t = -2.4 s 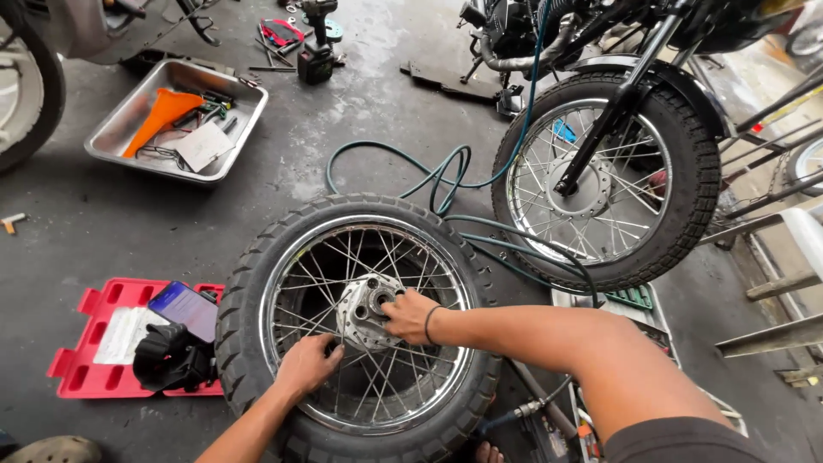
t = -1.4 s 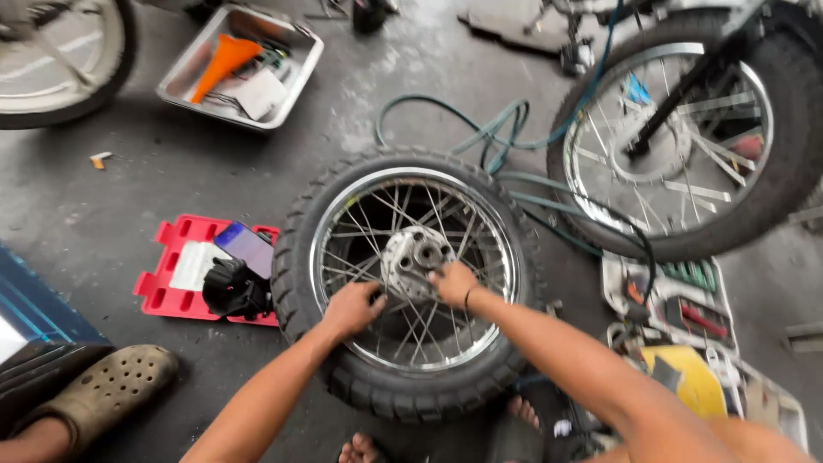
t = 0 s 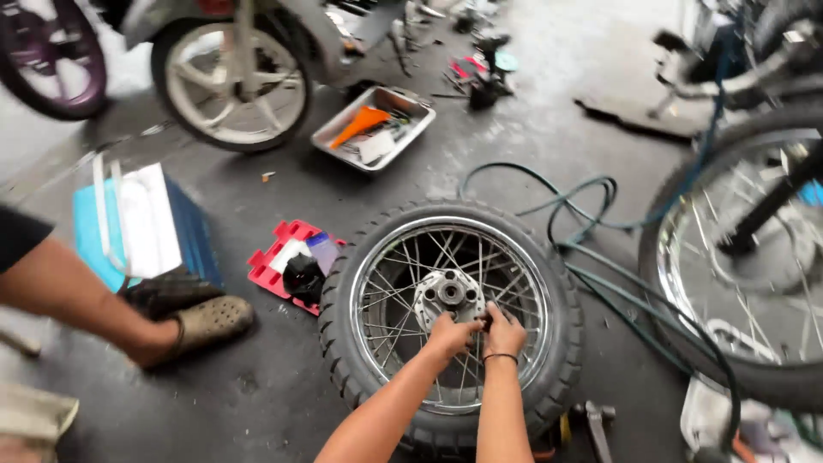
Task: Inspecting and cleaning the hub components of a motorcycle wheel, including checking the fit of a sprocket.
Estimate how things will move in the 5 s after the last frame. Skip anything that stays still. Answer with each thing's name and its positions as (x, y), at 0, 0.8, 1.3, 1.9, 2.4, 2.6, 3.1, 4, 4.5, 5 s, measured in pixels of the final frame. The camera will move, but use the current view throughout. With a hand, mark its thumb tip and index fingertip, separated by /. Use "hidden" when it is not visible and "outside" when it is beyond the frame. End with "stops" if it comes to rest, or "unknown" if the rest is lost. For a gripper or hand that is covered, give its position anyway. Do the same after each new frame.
spoked motorcycle wheel with knobby tire: (450, 313) (450, 313) (450, 313) (450, 313) (450, 317) (448, 310) (446, 296) (439, 292) (437, 290) (465, 289)
small dark scrap of sandpaper: (486, 322) (484, 290) (482, 297) (482, 305) hidden hidden hidden hidden hidden hidden
left hand: (488, 323)/(459, 320) (460, 300)/(468, 311) (459, 333)/(440, 317) (449, 330)/(437, 317) (362, 324)/(346, 318) (409, 354)/(395, 339) (442, 366)/(419, 355) (410, 372)/(401, 362) (376, 347)/(363, 343) (391, 295)/(391, 288)
right hand: (493, 299)/(501, 307) (485, 287)/(495, 277) (488, 287)/(492, 283) (492, 293)/(494, 290) (505, 250)/(525, 263) (517, 283)/(518, 269) (486, 276)/(499, 280) (476, 274)/(496, 286) (485, 291)/(491, 303) (491, 319)/(502, 339)

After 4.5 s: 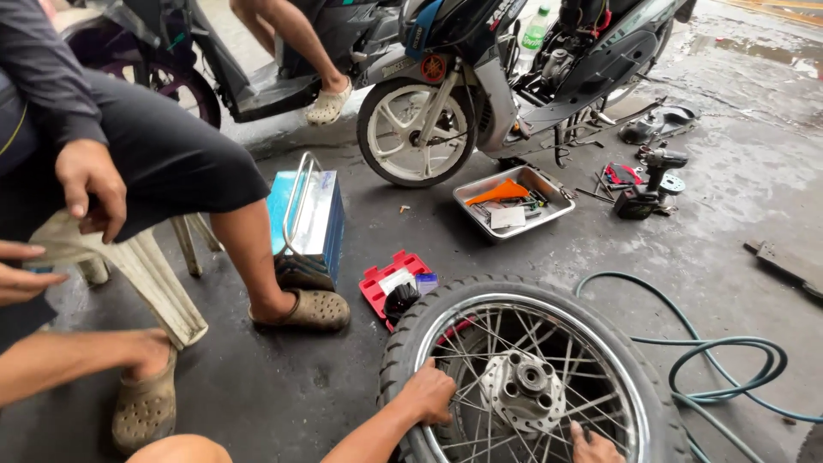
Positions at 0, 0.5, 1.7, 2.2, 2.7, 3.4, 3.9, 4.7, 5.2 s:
spoked motorcycle wheel with knobby tire: (525, 392) (554, 406) (542, 404) (542, 404) (542, 404) (550, 411) (542, 408) (550, 417) (546, 416)
left hand: (446, 418)/(435, 406) (476, 373)/(479, 366) (577, 418)/(572, 389) (553, 413)/(562, 397) (505, 417)/(501, 403) (459, 375)/(446, 355) (455, 378)/(428, 349) (449, 369)/(419, 353) (443, 372)/(414, 348)
right hand: (575, 421)/(577, 438) (573, 456)/outside (599, 391)/(577, 372) (576, 416)/(574, 410) (566, 441)/(559, 428) (565, 421)/(558, 425) (564, 426)/(566, 429) (559, 432)/(556, 432) (553, 429)/(557, 439)

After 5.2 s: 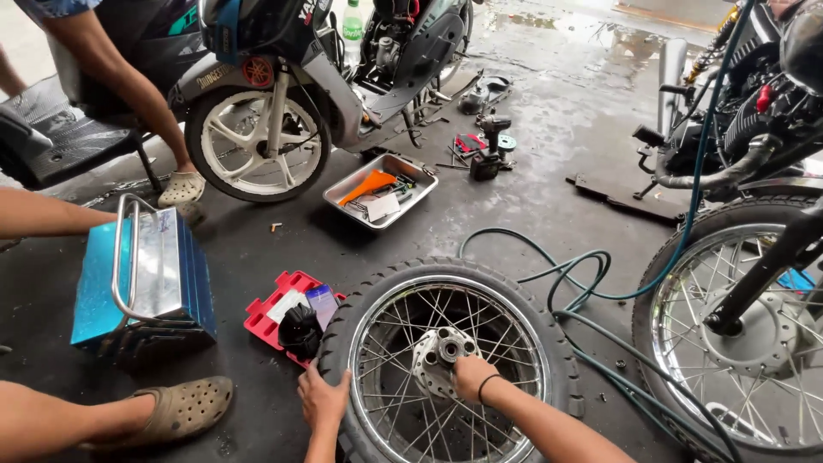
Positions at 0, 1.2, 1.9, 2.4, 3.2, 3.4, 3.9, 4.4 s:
spoked motorcycle wheel with knobby tire: (446, 370) (442, 363) (435, 345) (437, 343) (442, 348) (439, 354) (439, 351) (444, 368)

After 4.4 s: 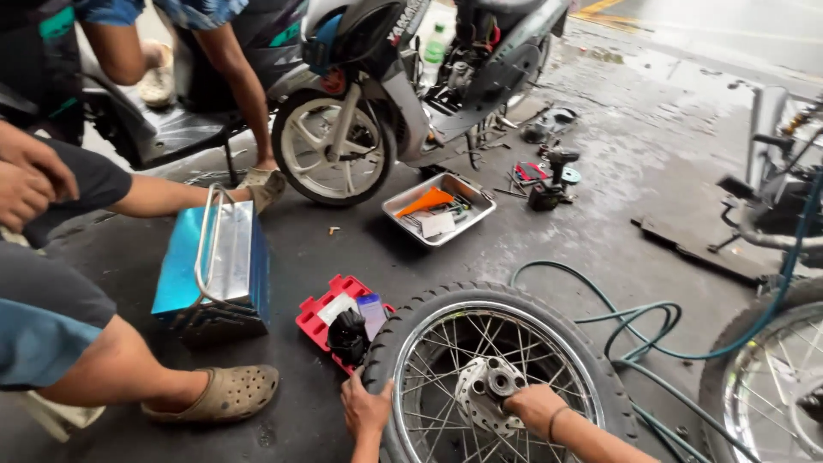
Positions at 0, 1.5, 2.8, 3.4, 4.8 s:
spoked motorcycle wheel with knobby tire: (495, 395) (497, 394) (505, 402) (508, 393) (513, 399)
left hand: (392, 381)/(362, 367) (394, 382)/(365, 371) (399, 390)/(373, 378) (403, 388)/(378, 381) unknown
right hand: (515, 408)/(510, 411) (520, 408)/(515, 409) (521, 416)/(523, 420) (532, 414)/(530, 412) (530, 409)/(526, 410)

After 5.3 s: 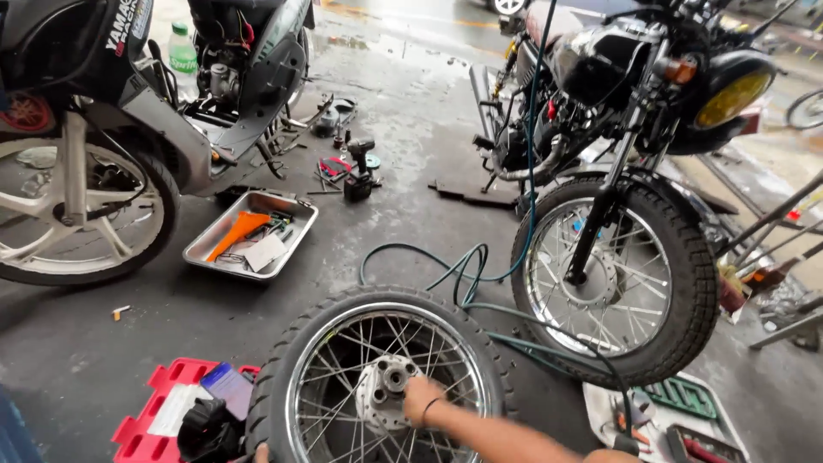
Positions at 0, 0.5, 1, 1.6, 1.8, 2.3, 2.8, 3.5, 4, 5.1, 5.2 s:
spoked motorcycle wheel with knobby tire: (386, 395) (381, 397) (371, 405) stops
small dark scrap of sandpaper: hidden hidden (328, 411) (424, 377) (420, 372) (394, 381) (393, 395) (394, 397) (408, 400) hidden hidden
right hand: (414, 404)/(415, 405) (413, 407)/(415, 407) (417, 375)/(420, 377) (434, 384)/(423, 368) (423, 381)/(421, 368) (396, 387)/(397, 380) (393, 397)/(399, 387) (392, 396)/(399, 392) (408, 381)/(416, 375) outside outside

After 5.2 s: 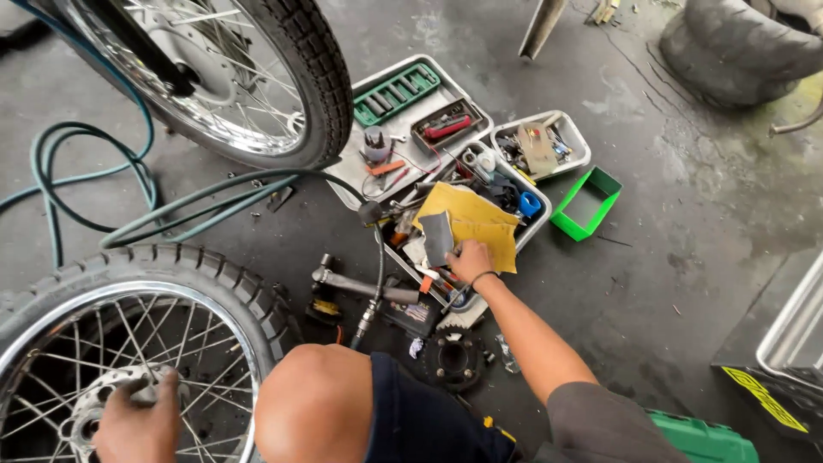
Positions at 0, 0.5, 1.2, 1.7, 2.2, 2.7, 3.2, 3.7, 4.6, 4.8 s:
gray sandpaper sheet with yellow backing: (437, 238) (230, 302) (70, 435) (100, 406) (103, 415) (119, 392) (94, 393) outside (93, 432) (130, 418)
left hand: (167, 372)/(136, 393) (247, 335)/(175, 286) (112, 423)/(98, 388) (97, 424)/(79, 413) (97, 432)/(86, 423) (116, 412)/(98, 399) outside outside (94, 443)/(98, 432) (122, 433)/(126, 424)
right hand: (448, 256)/(459, 258) (276, 299)/(268, 268) (76, 451)/outside (125, 395)/(118, 379) (138, 396)/(119, 391) (134, 393)/(114, 384) (88, 406)/(69, 380) outside (99, 438)/(100, 415) (144, 409)/(141, 400)

